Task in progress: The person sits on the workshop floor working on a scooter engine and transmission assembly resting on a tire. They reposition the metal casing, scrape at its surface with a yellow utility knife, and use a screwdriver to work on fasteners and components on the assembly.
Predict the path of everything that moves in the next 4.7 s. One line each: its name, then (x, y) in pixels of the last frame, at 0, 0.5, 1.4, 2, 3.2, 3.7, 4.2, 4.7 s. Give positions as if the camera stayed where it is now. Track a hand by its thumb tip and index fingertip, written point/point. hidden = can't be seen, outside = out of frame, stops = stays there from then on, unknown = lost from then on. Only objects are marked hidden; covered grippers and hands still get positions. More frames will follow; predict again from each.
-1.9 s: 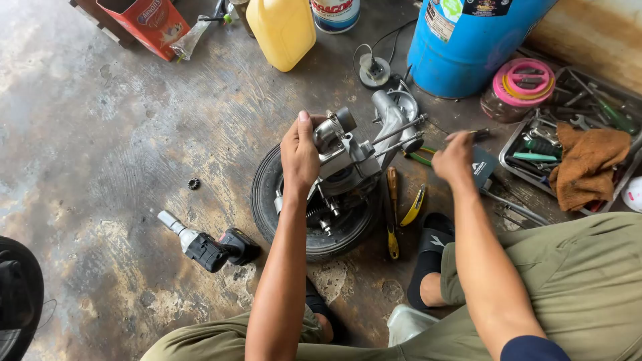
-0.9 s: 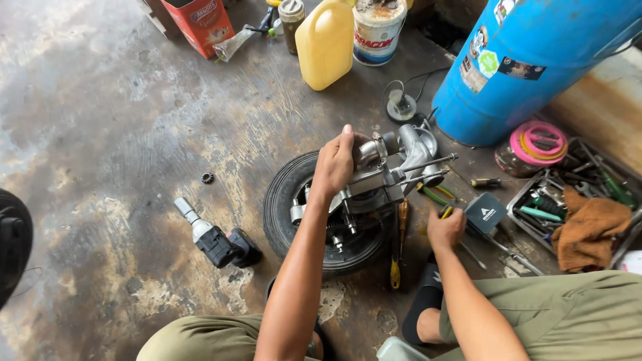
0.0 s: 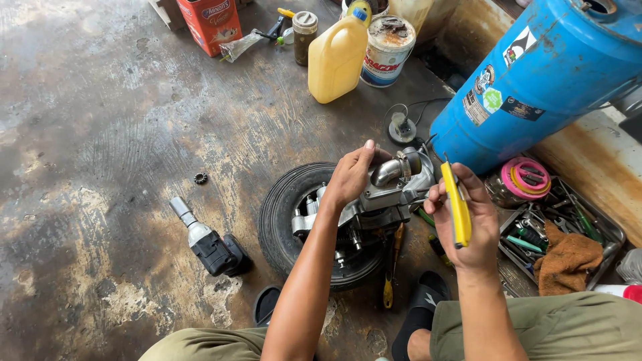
silver scooter engine casing: (379, 201) (383, 201) (382, 200) (382, 197) (395, 189) (399, 191) (402, 189) (392, 188)
yellow utility knife: (455, 204) (492, 216) (475, 226) (522, 214) (395, 245) (407, 234) (399, 239) (418, 234)
left hand: (375, 141)/(394, 156) (364, 143)/(385, 158) (368, 147)/(383, 150) (368, 144)/(375, 142) (397, 184)/(392, 167) (396, 188)/(394, 167) (420, 139)/(402, 146) (415, 135)/(409, 143)
right hand: (450, 204)/(456, 165) (468, 204)/(477, 176) (452, 206)/(460, 191) (510, 201)/(527, 196) (397, 253)/(406, 238) (404, 240)/(417, 232) (403, 247)/(411, 246) (462, 181)/(459, 173)

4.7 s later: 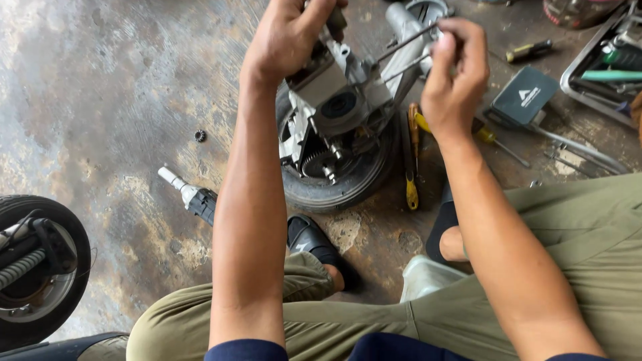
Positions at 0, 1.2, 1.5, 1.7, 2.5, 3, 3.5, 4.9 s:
silver scooter engine casing: (336, 92) (325, 98) (324, 98) (324, 96) (326, 105) (331, 104) (330, 104) (351, 94)
left hand: outside/(341, 11) (282, 40)/(315, 42) (280, 39)/(314, 36) (278, 39)/(312, 36) (270, 64)/(276, 42) (272, 69)/(285, 62) (287, 72)/(286, 68) (268, 119)/(279, 126)
right hand: (442, 37)/(437, 25) outside/(314, 28) outside/(316, 22) outside/(318, 25) (381, 53)/(377, 50) (403, 27)/(387, 36) outside (397, 56)/(400, 65)

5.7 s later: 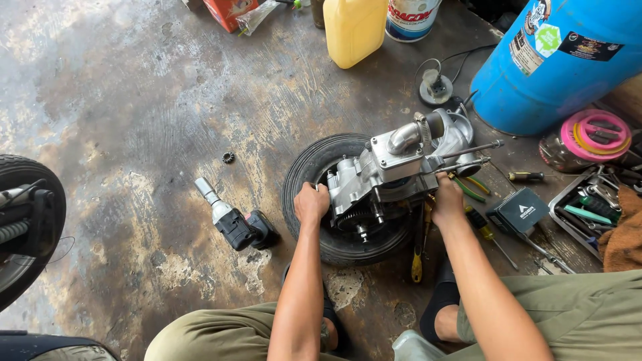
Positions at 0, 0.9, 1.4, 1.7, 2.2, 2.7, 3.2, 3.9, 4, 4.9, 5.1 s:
left hand: (320, 187)/(314, 191) (324, 188)/(317, 193) (324, 189)/(314, 195) (327, 193)/(317, 200) (325, 191)/(315, 197) (325, 192)/(317, 198) (325, 188)/(317, 199) (331, 185)/(324, 199) (329, 188)/(323, 201) stops
right hand: (440, 168)/(440, 177) (438, 176)/(433, 169) (438, 173)/(433, 168) (435, 172)/(431, 168) (433, 172)/(430, 170) (432, 169)/(427, 165) (444, 160)/(432, 171) (426, 155)/(421, 152) (424, 151)/(419, 148) (449, 185)/(441, 183) (448, 187)/(440, 185)

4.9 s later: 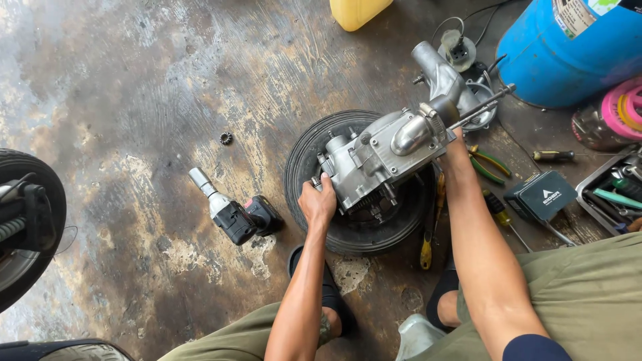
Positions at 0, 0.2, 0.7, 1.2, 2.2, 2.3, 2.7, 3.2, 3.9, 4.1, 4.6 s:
silver scooter engine casing: (395, 152) (396, 153) (414, 154) (422, 160) (403, 144) (404, 143) (397, 158) (401, 150) (402, 153) (398, 152) (401, 158)
left hand: (325, 176)/(318, 185) (320, 184)/(316, 190) (328, 183)/(321, 189) (339, 176)/(329, 180) (332, 167)/(324, 173) (333, 171)/(323, 178) (342, 152)/(339, 137) (363, 175)/(355, 151) (397, 184)/(368, 117) (406, 189)/(371, 119) (400, 179)/(370, 120)
right hand: (459, 170)/(451, 166) (459, 172)/(450, 168) (464, 171)/(452, 168) (480, 169)/(467, 166) (459, 124)/(447, 128) (459, 121)/(447, 126) (449, 126)/(445, 125) (453, 127)/(455, 125) (449, 139)/(450, 133) (450, 142)/(454, 138) (471, 178)/(473, 181)

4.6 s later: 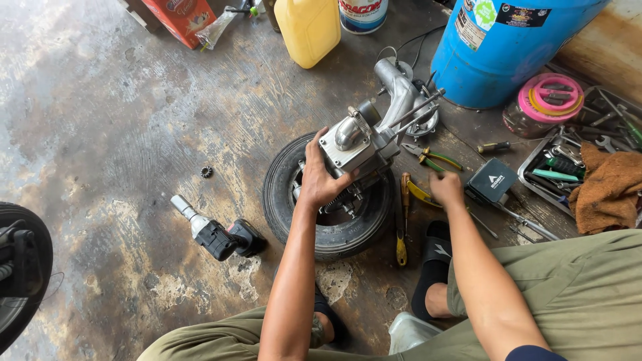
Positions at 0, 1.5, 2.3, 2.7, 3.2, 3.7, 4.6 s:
silver scooter engine casing: (357, 154) (359, 155) (359, 157) (360, 155) (357, 157) (354, 160) (345, 170)
yellow utility knife: (422, 195) (462, 145) (437, 144) (424, 156) (386, 174) (470, 122) (369, 114)
left hand: (359, 172)/(326, 127) (360, 174)/(328, 129) (361, 177)/(329, 132) (363, 174)/(329, 129) (362, 172)/(328, 128) (357, 177)/(326, 132) (347, 200)/(317, 154)
right hand: (431, 174)/(435, 178) (448, 150)/(462, 148) (430, 147)/(433, 139) (413, 150)/(413, 150) (389, 180)/(378, 141) (450, 119)/(443, 108) (362, 118)/(370, 100)

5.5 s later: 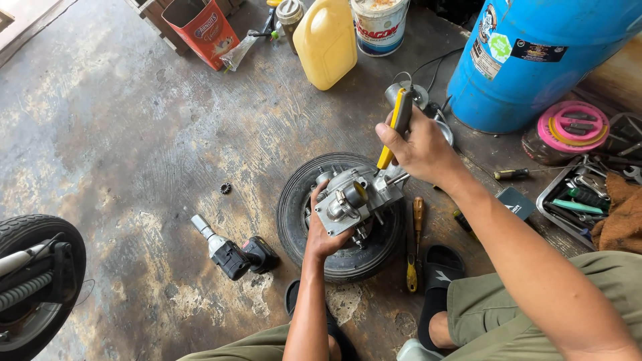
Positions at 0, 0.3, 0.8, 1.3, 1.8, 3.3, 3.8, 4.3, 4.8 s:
yellow utility knife: (395, 127) (400, 148) (398, 162) (400, 160) (399, 165) (398, 165) (405, 160) (378, 195) (392, 153)
right hand: (379, 127)/(388, 129) (389, 153)/(397, 143) (379, 179)/(372, 162) (384, 184)/(373, 169) (385, 189)/(374, 179) (383, 186)/(372, 175) (386, 178)/(387, 188) (388, 219)/(390, 231) (385, 175)/(384, 187)

